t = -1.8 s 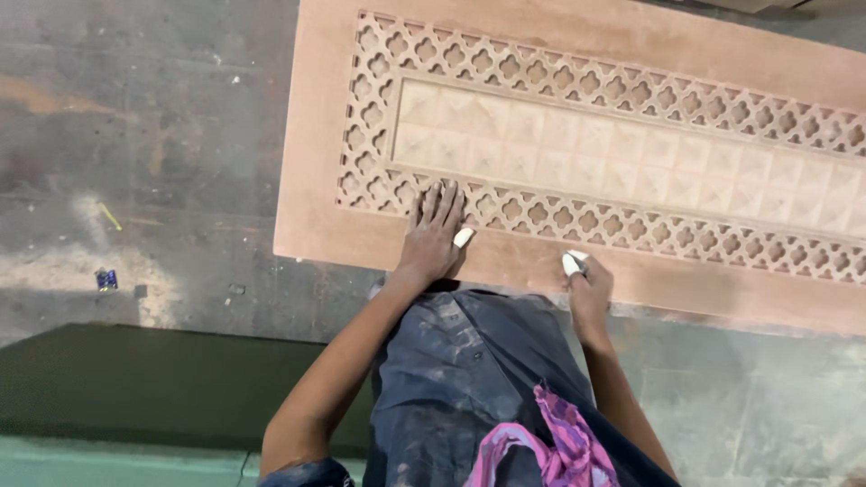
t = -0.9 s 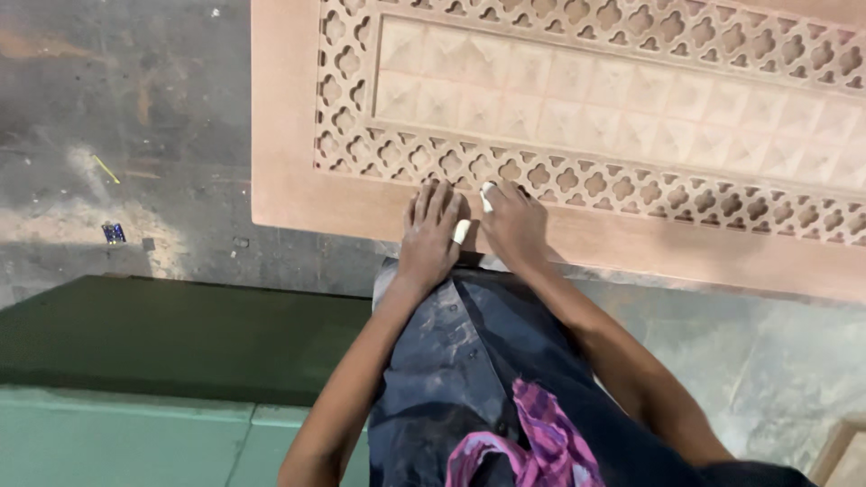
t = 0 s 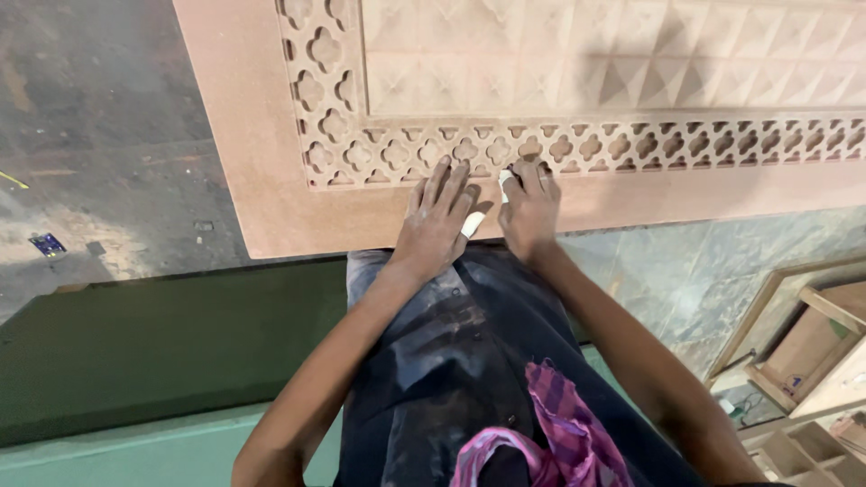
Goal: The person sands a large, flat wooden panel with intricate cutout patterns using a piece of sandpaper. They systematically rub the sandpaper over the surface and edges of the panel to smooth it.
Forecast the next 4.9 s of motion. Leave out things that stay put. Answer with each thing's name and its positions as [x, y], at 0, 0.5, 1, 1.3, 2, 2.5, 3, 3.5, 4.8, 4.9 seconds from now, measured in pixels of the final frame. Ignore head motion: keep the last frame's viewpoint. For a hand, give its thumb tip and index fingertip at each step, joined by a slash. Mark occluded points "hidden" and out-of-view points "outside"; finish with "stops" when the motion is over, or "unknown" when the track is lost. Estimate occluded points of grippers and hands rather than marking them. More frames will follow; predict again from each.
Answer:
small folded gray sandpaper: [511, 170] [514, 172] [517, 170] [507, 169] [530, 167] [523, 166] [508, 175] [486, 203] hidden hidden
left hand: [459, 229]/[472, 186] [460, 222]/[472, 184] [464, 216]/[467, 182] [464, 211]/[462, 183] [464, 216]/[461, 190] [464, 214]/[457, 190] [461, 220]/[463, 193] [470, 196]/[488, 180] [454, 152]/[459, 107] [454, 148]/[459, 104]
right hand: [516, 199]/[511, 173] [521, 195]/[516, 173] [543, 187]/[518, 171] [523, 192]/[508, 160] [537, 184]/[527, 172] [519, 178]/[521, 184] [526, 185]/[516, 182] [490, 224]/[490, 197] [473, 161]/[493, 164] [477, 155]/[497, 160]

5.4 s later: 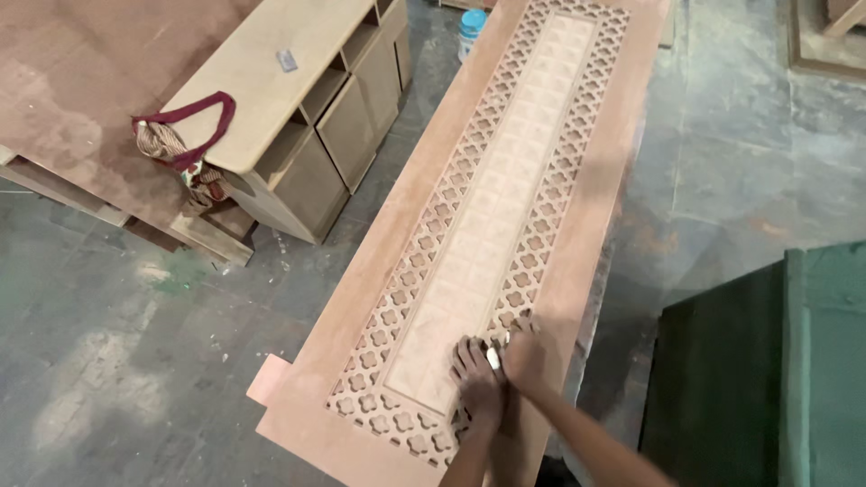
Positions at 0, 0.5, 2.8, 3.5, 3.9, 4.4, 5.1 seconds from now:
small folded gray sandpaper: [509, 333] [510, 319] hidden [536, 249] [537, 270] [530, 278] [526, 261]
right hand: [500, 340]/[509, 326] [506, 325]/[506, 326] [532, 292]/[528, 282] [550, 252]/[547, 263] [550, 264]/[537, 270] [544, 265]/[536, 270] [542, 260]/[523, 264]

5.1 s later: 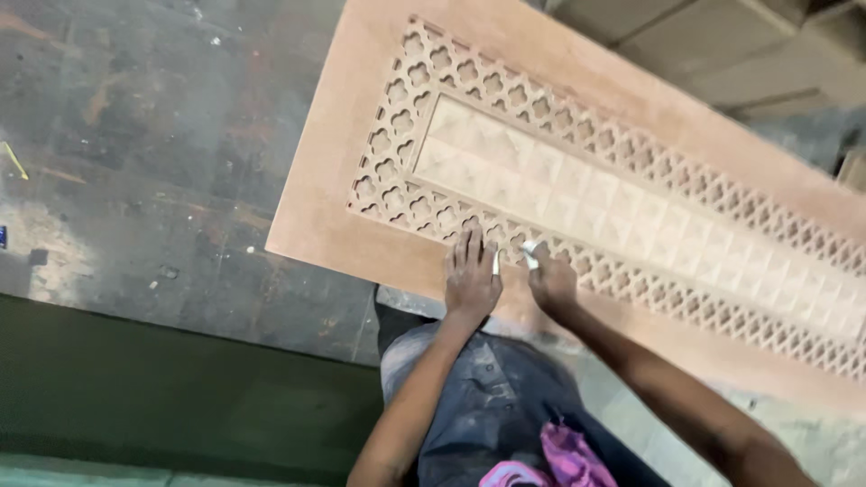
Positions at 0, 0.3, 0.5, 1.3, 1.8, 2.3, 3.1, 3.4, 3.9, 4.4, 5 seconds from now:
small folded gray sandpaper: [529, 249] [526, 247] [530, 253] [535, 252] [551, 236] [525, 258] [518, 272] [513, 254] [519, 250] [514, 254] [510, 257]
right hand: [536, 265]/[524, 246] [545, 262]/[527, 252] [540, 267]/[526, 256] [546, 276]/[540, 262] [551, 250]/[537, 246] [519, 265]/[514, 253] [532, 272]/[523, 265] [521, 264]/[520, 255] [525, 265]/[521, 253] [514, 270]/[511, 257] [527, 259]/[512, 260]

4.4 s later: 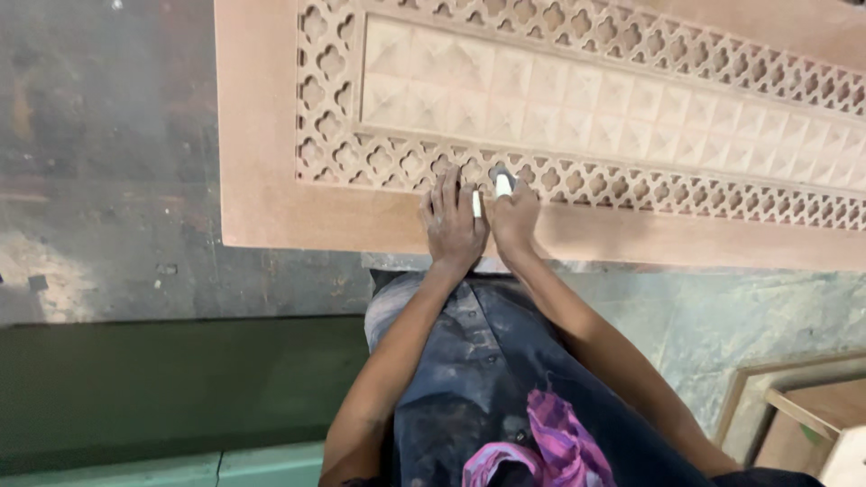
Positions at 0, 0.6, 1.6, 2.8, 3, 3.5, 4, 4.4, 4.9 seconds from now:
small folded gray sandpaper: [502, 176] [497, 182] [475, 184] [454, 163] [453, 165] [453, 169] [446, 195] [452, 178] [447, 190]
left hand: [478, 198]/[470, 180] [481, 206]/[475, 181] [447, 150]/[458, 146] [426, 135]/[425, 117] [428, 145]/[427, 123] [422, 158]/[425, 126] [427, 166]/[428, 133] [428, 171]/[433, 135] [428, 174]/[435, 136]
right hand: [505, 194]/[500, 180] [517, 181]/[501, 184] [476, 202]/[476, 197] [446, 177]/[462, 171] [440, 173]/[455, 171] [448, 181]/[459, 177] [444, 208]/[445, 187] [453, 191]/[449, 188] [437, 204]/[445, 193]

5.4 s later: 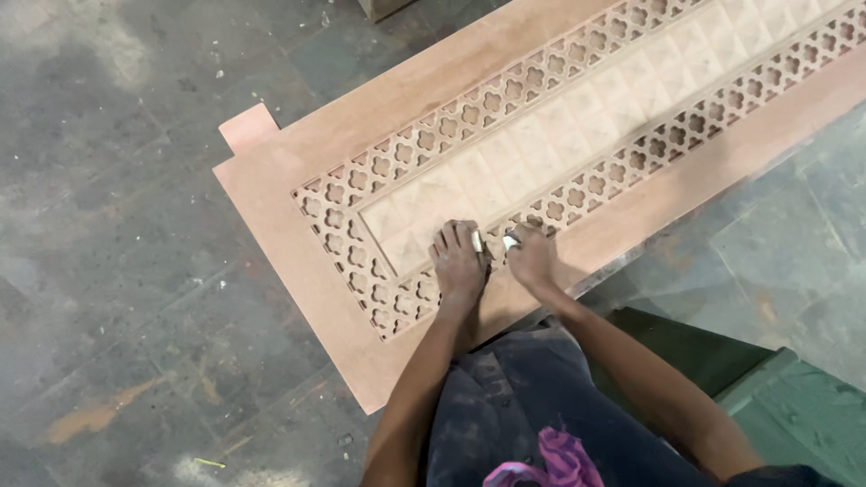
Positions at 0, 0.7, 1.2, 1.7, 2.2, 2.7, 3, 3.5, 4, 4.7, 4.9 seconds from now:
small folded gray sandpaper: [510, 235] [496, 233] [351, 245] [173, 261] [8, 319] hidden hidden hidden [547, 331] [599, 236] [595, 206]
left hand: [483, 246]/[466, 223] [469, 241]/[456, 229] [323, 323]/[291, 307] [56, 468]/outside outside outside outside [163, 337]/[116, 287] [367, 337]/[341, 274] [477, 222]/[466, 152] [480, 202]/[483, 145]
right hand: [515, 244]/[511, 235] [501, 242]/[498, 230] [377, 258]/[365, 245] [185, 262]/[154, 258] [16, 319]/outside outside [67, 310]/[26, 296] [335, 318]/[326, 291] [543, 354]/[545, 326] [601, 265]/[602, 232] [593, 223]/[594, 198]

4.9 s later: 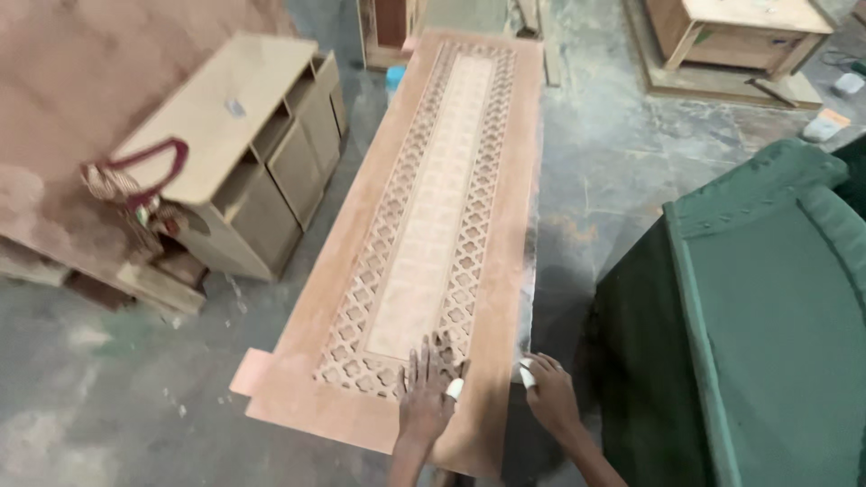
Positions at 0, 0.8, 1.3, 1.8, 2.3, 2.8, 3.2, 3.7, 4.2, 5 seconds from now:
small folded gray sandpaper: [525, 367] [535, 330] [539, 312] [526, 300] [513, 289] [490, 311] [494, 300] [485, 304] stops
left hand: [450, 392]/[437, 352] [490, 382]/[464, 355] [507, 349]/[478, 338] [510, 347]/[482, 340] [503, 343]/[484, 342] stops
right hand: [530, 379]/[522, 361] [530, 340]/[514, 324] [540, 315]/[529, 305] [516, 307]/[505, 299] [522, 294]/[512, 295] [500, 312]/[489, 309] [496, 299]/[493, 302] [497, 304]/[491, 303] [501, 302]/[488, 304] [500, 303]/[487, 309]

